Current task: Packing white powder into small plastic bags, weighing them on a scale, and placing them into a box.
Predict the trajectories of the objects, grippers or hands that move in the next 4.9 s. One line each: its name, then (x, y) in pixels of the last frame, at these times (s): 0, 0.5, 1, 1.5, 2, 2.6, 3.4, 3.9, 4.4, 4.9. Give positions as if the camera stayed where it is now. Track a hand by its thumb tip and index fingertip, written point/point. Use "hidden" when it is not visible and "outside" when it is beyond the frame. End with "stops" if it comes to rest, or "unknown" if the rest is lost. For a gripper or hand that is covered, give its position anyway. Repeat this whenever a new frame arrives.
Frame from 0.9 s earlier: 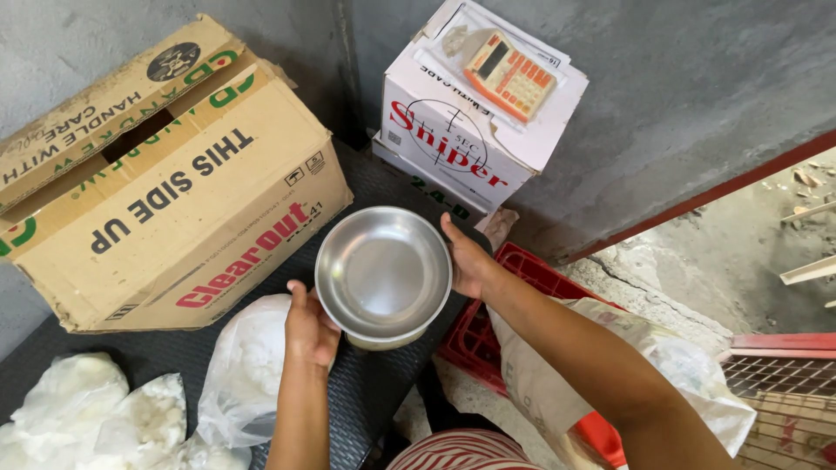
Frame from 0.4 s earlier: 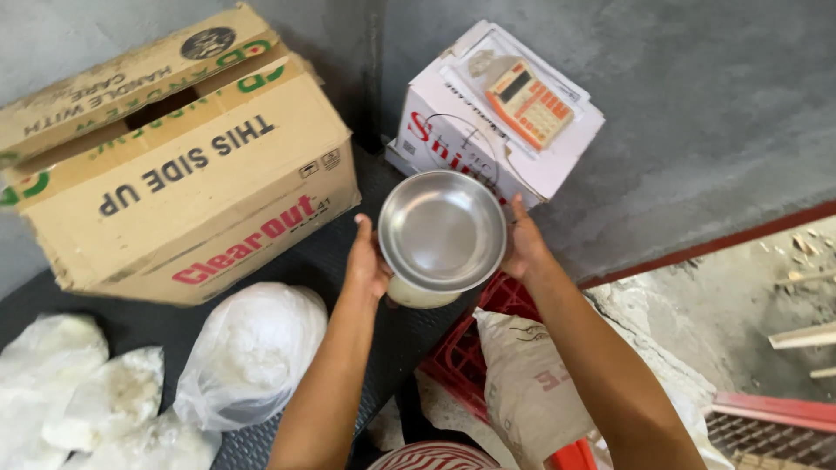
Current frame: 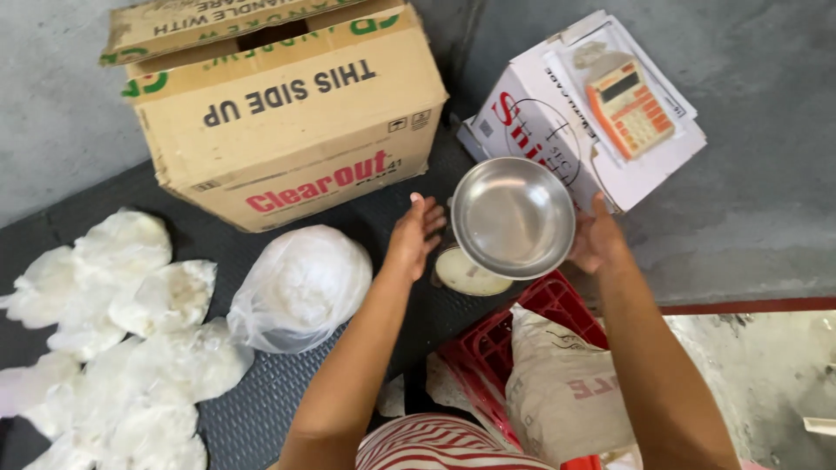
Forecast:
large plastic bag of white powder: (302, 289) (308, 295) (372, 302) (411, 330) (402, 341) stops
brown ClearOut cardboard box: (287, 115) (287, 115) (287, 115) (287, 115) (263, 101) (229, 175) (221, 217) (227, 209) (227, 203) (204, 231)
left hand: (415, 196)/(435, 201) (284, 293)/(255, 266) (352, 315)/(365, 283) (406, 328)/(408, 301) (235, 206)/(190, 170) (122, 210)/(86, 201) (243, 346)/(168, 304) (89, 373)/(120, 338) (116, 321)/(11, 318) (129, 274)/(127, 282)
right hand: (600, 196)/(556, 207) (330, 279)/(332, 254) (401, 292)/(399, 289) (420, 318)/(434, 303) (364, 121)/(409, 80) (284, 312)/(305, 276) (332, 183)/(332, 162) (383, 185)/(407, 147) (333, 198)/(359, 157) (335, 235)/(332, 177)

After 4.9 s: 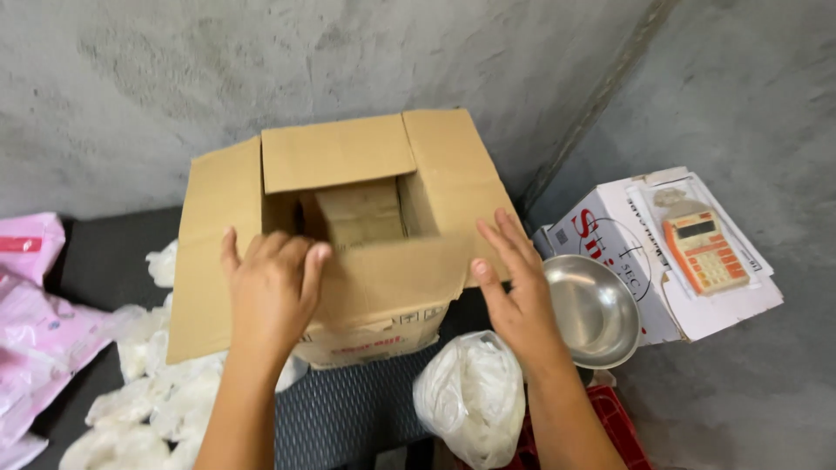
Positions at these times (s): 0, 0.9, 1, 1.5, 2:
brown ClearOut cardboard box: (350, 242) (373, 242) (378, 237) stops
left hand: (321, 248)/(312, 254) (334, 434)/(308, 392) (299, 449)/(269, 411) (246, 453)/(198, 423) outside/(190, 454)
right hand: (475, 265)/(483, 225) (315, 417)/(299, 361) (291, 435)/(270, 380) (243, 442)/(227, 390) outside/(199, 441)

